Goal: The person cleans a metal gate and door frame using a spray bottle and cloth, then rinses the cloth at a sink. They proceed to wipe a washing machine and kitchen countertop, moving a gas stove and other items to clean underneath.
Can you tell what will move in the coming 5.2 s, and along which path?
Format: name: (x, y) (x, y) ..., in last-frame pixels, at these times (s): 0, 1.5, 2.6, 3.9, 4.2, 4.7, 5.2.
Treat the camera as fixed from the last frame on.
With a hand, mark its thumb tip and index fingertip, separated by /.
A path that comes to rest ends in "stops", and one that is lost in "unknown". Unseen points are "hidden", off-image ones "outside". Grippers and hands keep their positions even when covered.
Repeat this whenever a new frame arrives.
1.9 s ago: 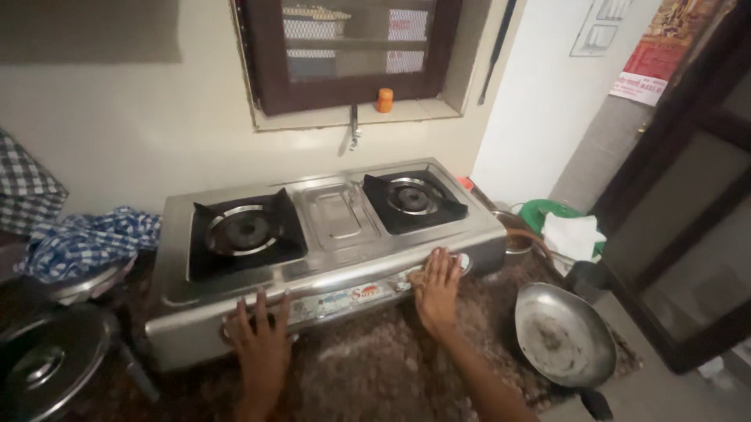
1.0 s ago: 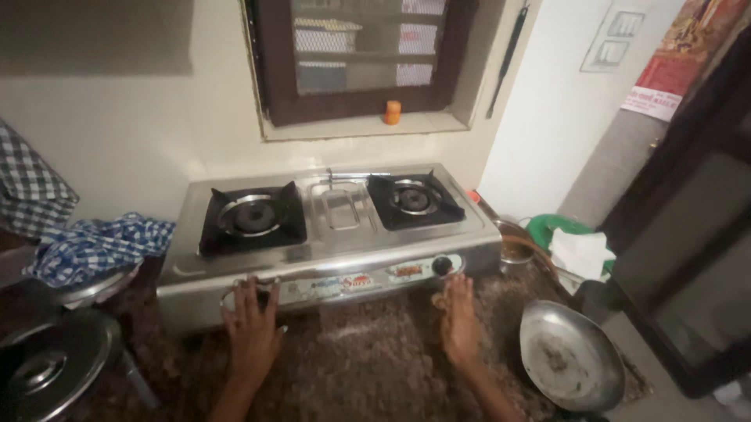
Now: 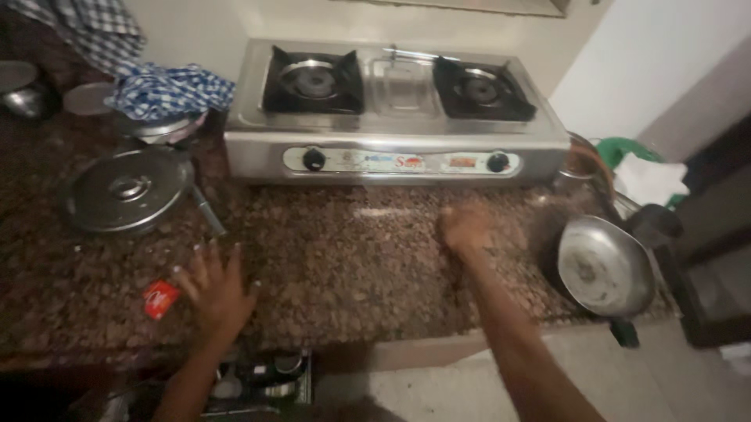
small brown wiping cloth: (458, 223) (420, 275) (330, 252) (259, 233) (288, 245) (247, 226) (206, 227)
steel gas lighter: (207, 211) (207, 211) (138, 275) (91, 151) (144, 166) (133, 183) (138, 189)
left hand: (257, 284)/(233, 245) (216, 243)/(233, 224) (85, 262)/(82, 249) (11, 162)/(13, 163) (77, 162)/(79, 164) (62, 171)/(70, 174) (73, 185)/(64, 183)
right hand: (444, 213)/(451, 221) (409, 267)/(421, 249) (316, 258)/(324, 236) (258, 243)/(258, 230) (272, 243)/(278, 222) (239, 235)/(241, 220) (193, 232)/(190, 222)

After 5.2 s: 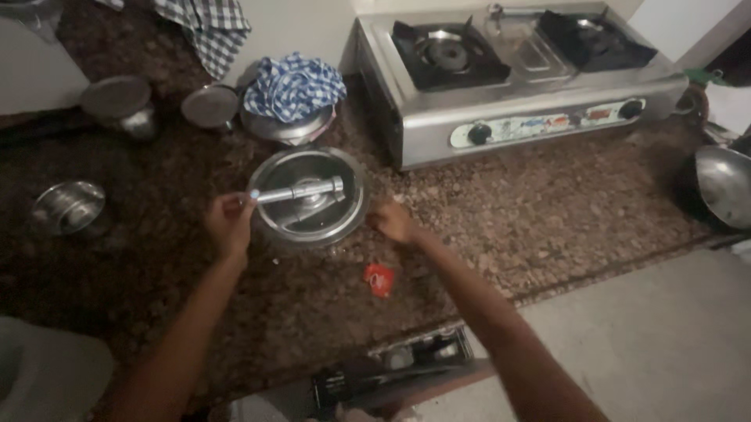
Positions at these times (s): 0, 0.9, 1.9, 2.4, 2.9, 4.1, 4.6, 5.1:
small brown wiping cloth: (380, 216) (351, 286) (479, 260) (244, 316) (361, 255) (339, 324) (561, 267) (408, 231)
steel gas lighter: (298, 191) (305, 198) (315, 196) (316, 197) (313, 198) (303, 198) stops
red wrapper: (379, 279) (395, 301) (561, 274) (561, 274) (561, 274) (561, 274) (577, 251) (556, 333)
left hand: (253, 198)/(242, 197) (273, 219)/(259, 199) (286, 225)/(281, 201) (281, 224)/(281, 199) (274, 234)/(274, 209) (359, 256)/(367, 239) (372, 237)/(382, 219) (407, 209)/(418, 191)
right hand: (370, 224)/(361, 214) (346, 304)/(337, 277) (469, 262)/(478, 239) (252, 320)/(240, 305) (356, 273)/(353, 248) (352, 373)/(339, 356) (556, 278)/(554, 266) (388, 252)/(390, 227)

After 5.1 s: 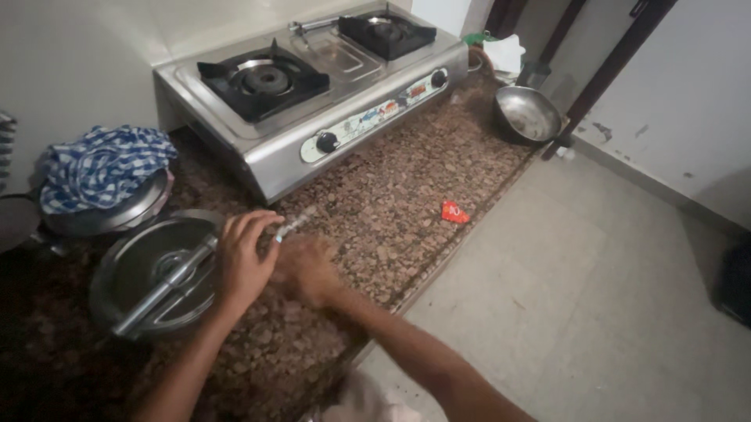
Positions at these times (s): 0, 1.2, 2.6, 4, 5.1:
small brown wiping cloth: (299, 258) (510, 168) (481, 168) (509, 162) (364, 228)
left hand: (276, 240)/(278, 219) (389, 190)/(394, 172) (381, 177)/(384, 159) (432, 152)/(436, 138) (343, 235)/(344, 221)
right hand: (289, 288)/(281, 263) (512, 170)/(505, 167) (460, 177)/(465, 157) (508, 165)/(510, 151) (366, 250)/(354, 225)

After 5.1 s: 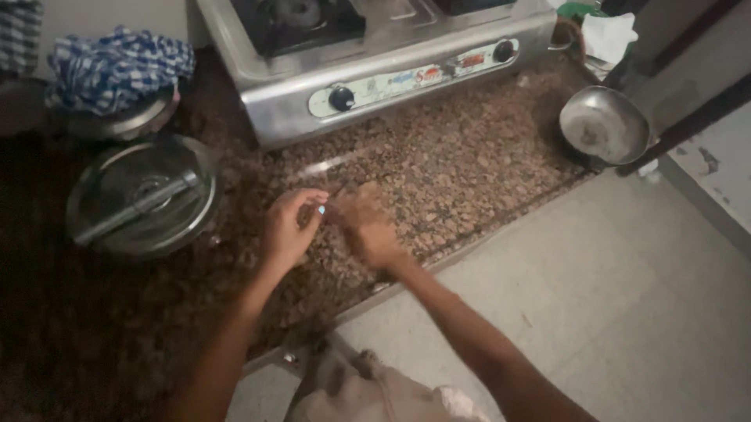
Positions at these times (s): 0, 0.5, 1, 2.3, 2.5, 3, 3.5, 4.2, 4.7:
small brown wiping cloth: (358, 205) (403, 266) (223, 288) (117, 212) (87, 208) (241, 188) (35, 357) (241, 254) outside
round steel container with lid: (143, 196) (143, 196) (143, 196) (36, 208) outside (30, 196) (32, 176) outside outside
left hand: (317, 209)/(321, 195) (295, 233)/(300, 219) (50, 267)/(43, 245) outside outside (54, 246)/(46, 239) (42, 220)/(49, 217) (86, 233)/(101, 221) (26, 242)/(47, 231)
right hand: (354, 228)/(348, 199) (411, 272)/(408, 265) (199, 319)/(209, 286) (105, 196)/(107, 195) (102, 195)/(104, 191) (224, 197)/(241, 173) (44, 366)/(32, 363) (235, 274)/(242, 257) outside

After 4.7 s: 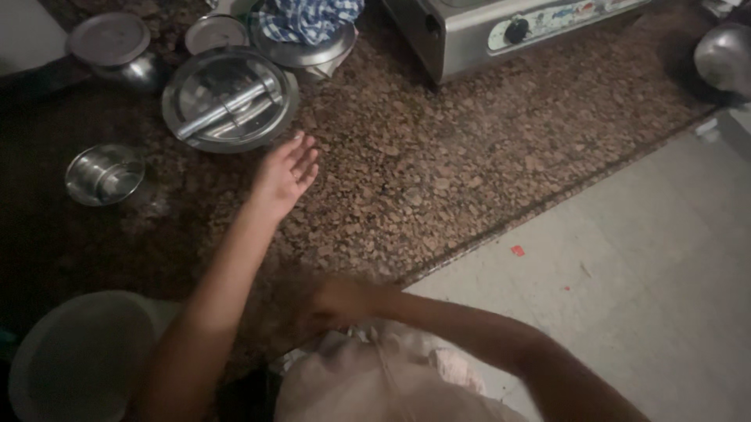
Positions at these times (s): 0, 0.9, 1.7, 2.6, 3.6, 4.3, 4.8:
small brown wiping cloth: (299, 302) (320, 273) (376, 232) (447, 199) (622, 129) (707, 106) (689, 125)
left hand: (297, 142)/(301, 136) (354, 146)/(360, 142) (370, 147)/(375, 143) (492, 115)/(495, 113) (618, 94)/(620, 94) (698, 69)/(695, 73) (668, 76)/(663, 75)
right hand: (316, 325)/(303, 319) (306, 325)/(290, 310) (390, 252)/(380, 235) (448, 246)/(448, 237) (615, 147)/(615, 132) (699, 121)/(694, 115) (685, 142)/(681, 132)

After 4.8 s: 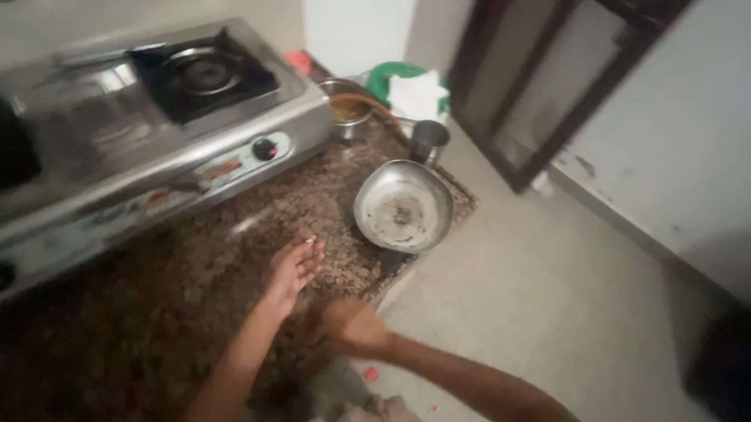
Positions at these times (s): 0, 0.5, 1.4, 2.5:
small brown wiping cloth: (329, 319) (270, 388) outside outside
left hand: (306, 249)/(313, 243) (212, 347)/(211, 338) unknown
right hand: (326, 345)/(316, 334) (290, 406)/(260, 410) outside outside

